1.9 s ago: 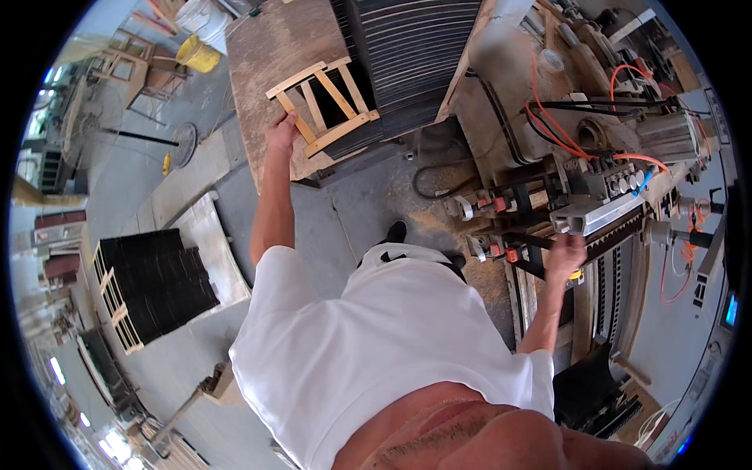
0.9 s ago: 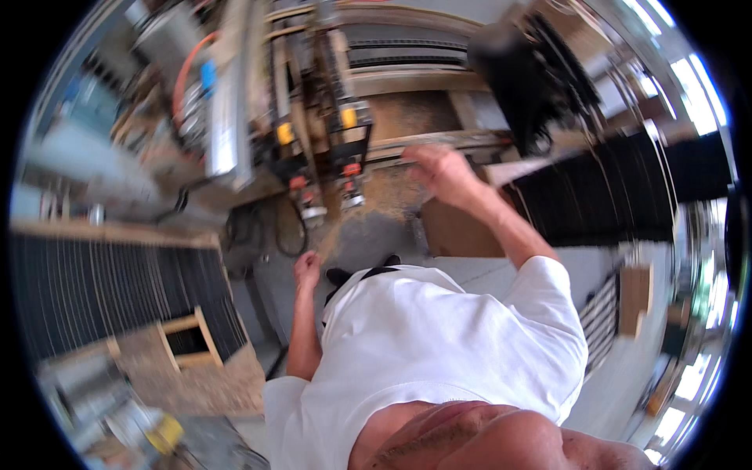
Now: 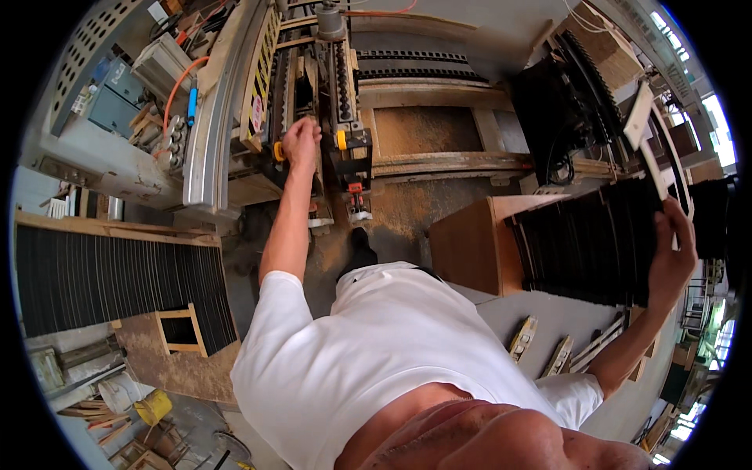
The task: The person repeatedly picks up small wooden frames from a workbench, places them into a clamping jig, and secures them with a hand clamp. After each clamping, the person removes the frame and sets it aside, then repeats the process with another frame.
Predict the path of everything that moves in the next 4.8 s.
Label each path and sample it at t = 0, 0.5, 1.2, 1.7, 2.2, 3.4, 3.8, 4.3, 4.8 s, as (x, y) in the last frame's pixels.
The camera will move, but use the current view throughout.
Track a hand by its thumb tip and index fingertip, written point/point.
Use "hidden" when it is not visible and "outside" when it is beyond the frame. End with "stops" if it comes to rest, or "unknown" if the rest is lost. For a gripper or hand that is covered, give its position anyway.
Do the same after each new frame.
small wooden frame: (303, 32) (306, 34) (305, 132) (301, 210) (303, 242) (198, 353) (185, 328) (179, 332) (179, 332)
small wooden frame: (660, 153) (462, 74) (306, 60) (292, 41) (294, 35) (300, 32) stops
left hand: (307, 121)/(309, 119) (296, 44)/(299, 53) (312, 164)/(313, 157) (309, 240)/(307, 234) (307, 257)/(308, 255) (202, 371)/(203, 368) (187, 343)/(187, 347) (263, 297)/(259, 294) (324, 275)/(325, 278)
right hand: (661, 215)/(666, 199) (484, 126)/(480, 114) (316, 78)/(310, 74) (304, 58)/(303, 58) (304, 46)/(302, 47) (276, 145)/(269, 139) (328, 235)/(323, 227) (331, 243)/(325, 232) (647, 220)/(660, 212)

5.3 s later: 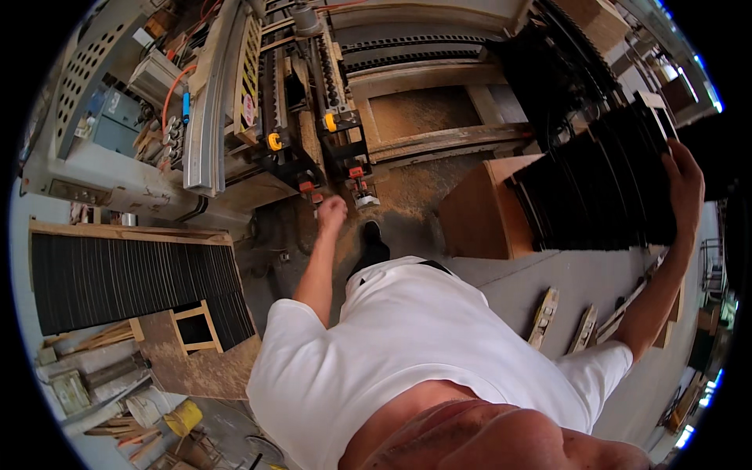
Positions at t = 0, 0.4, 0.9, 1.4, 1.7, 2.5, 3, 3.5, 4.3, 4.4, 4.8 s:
small wooden frame: (282, 34) (282, 34) (288, 41) (306, 126) (308, 172) (309, 238) (302, 263) (233, 342) (193, 331) stops
small wooden frame: (664, 132) (607, 62) (424, 45) (296, 58) (286, 58) (277, 39) (282, 36) (266, 45) (277, 38) (277, 37) (283, 33)
left hand: (342, 199)/(344, 202) (287, 73)/(289, 75) (286, 46)/(289, 49) (310, 154)/(310, 147) (317, 197)/(315, 192) (313, 244)/(315, 244) (313, 266)/(310, 271) (240, 363)/(238, 362) (200, 333)/(196, 335) (214, 319)/(209, 319) (340, 253)/(337, 248)
right hand: (669, 156)/(672, 142) (607, 105)/(604, 79) (428, 69)/(421, 56) (298, 73)/(291, 68) (290, 71)/(279, 70) (285, 46)/(278, 47) (286, 46)/(284, 45) (262, 56)/(258, 51) (316, 181)/(315, 176) (318, 183)/(317, 177) (500, 133)/(498, 114)

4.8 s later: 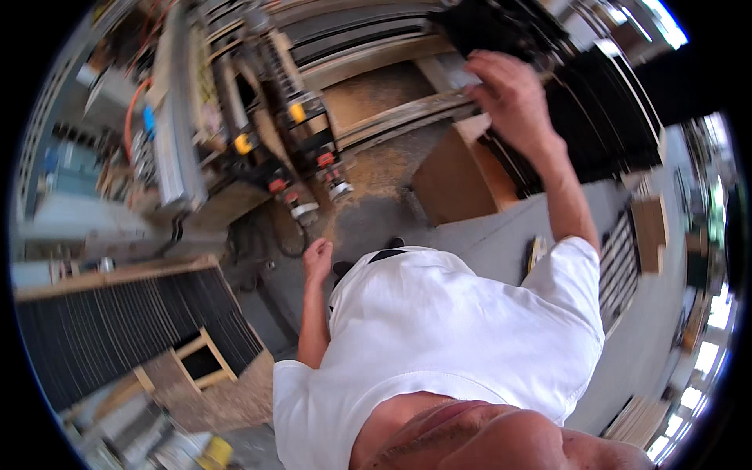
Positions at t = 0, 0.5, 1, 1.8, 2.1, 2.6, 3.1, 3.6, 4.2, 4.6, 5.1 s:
small wooden frame: (229, 42) (229, 42) (229, 42) (249, 69) (266, 131) (272, 202) (284, 239) (282, 263) (226, 384) (204, 356) (201, 363)
small wooden frame: (632, 88) (621, 72) outside (300, 31) (244, 59) (223, 46) (224, 40) stops
left hand: (330, 243)/(325, 240) (360, 204)/(357, 201) (244, 79)/(246, 81) (258, 84)/(258, 81) (276, 164)/(272, 157) (288, 230)/(283, 228) (295, 255)/(292, 258) (297, 277)/(293, 280) (235, 402)/(236, 400) (208, 374)/(212, 381) (252, 300)/(246, 297)
right hand: (479, 87)/(476, 70) (637, 102)/(637, 93) (514, 38)/(510, 26) (313, 46)/(310, 43) (253, 70)/(247, 68) (241, 52)/(233, 52) (238, 48)/(228, 48) (236, 46)/(237, 47) (216, 102)/(210, 100) (269, 164)/(265, 161) (323, 171)/(316, 161)

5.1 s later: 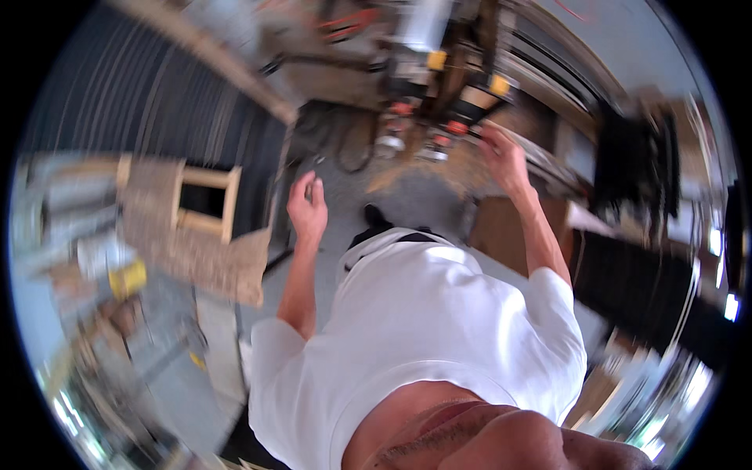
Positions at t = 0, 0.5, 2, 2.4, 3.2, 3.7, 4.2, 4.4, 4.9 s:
small wooden frame: outside outside outside (471, 41) (399, 144) (380, 168) (353, 195) (317, 214) (203, 217)
small wooden frame: (684, 296) (692, 287) (600, 88) (512, 20) outside outside outside outside outside
left hand: (319, 183)/(313, 176) (626, 390)/(648, 390) outside (462, 62)/(460, 58) (402, 169)/(392, 163) (384, 182)/(376, 181) (361, 208)/(352, 207) (326, 235)/(319, 236) (198, 240)/(199, 238)
right hand: (484, 145)/(484, 133) (685, 289)/(692, 288) (598, 101)/(601, 95) (506, 30)/(505, 24) outside outside outside outside (464, 34)/(461, 24)

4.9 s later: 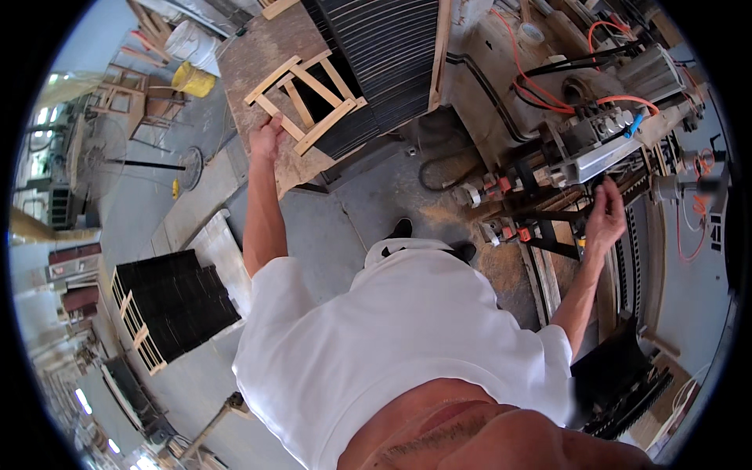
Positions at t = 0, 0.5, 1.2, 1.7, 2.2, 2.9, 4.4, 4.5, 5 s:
small wooden frame: (301, 105) (323, 96) stops
small wooden frame: (658, 159) (658, 159) (658, 159) (658, 159) (658, 159) (617, 204) (470, 217) (464, 217) (409, 201)
small wooden frame: hidden hidden outside outside (653, 383) (653, 230) (650, 146) (650, 145) (648, 151)
left hand: (279, 116)/(281, 115) (325, 108)/(313, 97) (478, 255)/(480, 251) (548, 233)/(546, 233) (634, 149)/(627, 148) (588, 198)/(590, 194) (451, 224)/(444, 216) (446, 226)/(438, 217) (385, 214)/(380, 205)
right hand: (603, 188)/(607, 179) (541, 237)/(547, 230) outside outside (609, 410)/(619, 409) (631, 248)/(635, 243) (640, 155)/(638, 150) (640, 153)/(638, 149) (642, 150)/(643, 146)

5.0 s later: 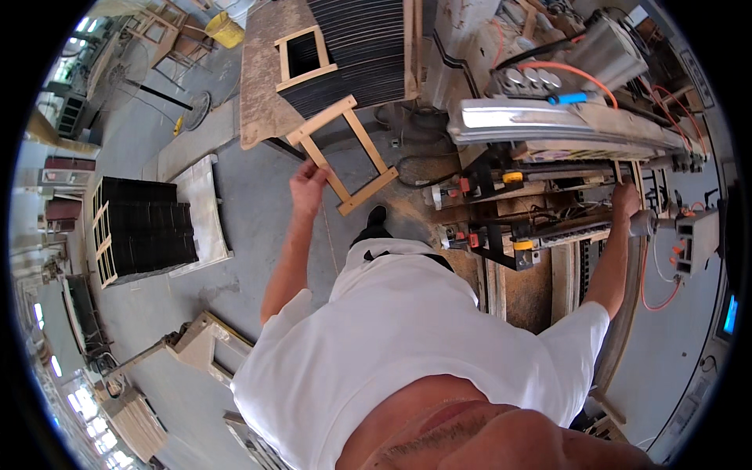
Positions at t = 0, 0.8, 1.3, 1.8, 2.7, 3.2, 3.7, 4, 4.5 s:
small wooden frame: (342, 155) (307, 57) stops
small wooden frame: (626, 182) hidden hidden (641, 205) (641, 205) (623, 205) (521, 224) (473, 206) (430, 189)
small wooden frame: outside outside outside outside outside (593, 323) (599, 197) (612, 179) (628, 176)
left hand: (325, 168)/(325, 161) (296, 59)/(288, 61) (318, 78)/(319, 65) (339, 77)/(335, 58) (609, 187)/(600, 185) (599, 193)/(598, 196) (455, 207)/(462, 204) (419, 202)/(423, 197) (394, 191)/(397, 189)
right hand: (620, 181)/(623, 178) (459, 218)/(466, 214) (448, 266)/(457, 265) outside outside (566, 335)/(573, 335) (582, 198)/(586, 192) (600, 194)/(603, 183) (616, 183)/(617, 176)

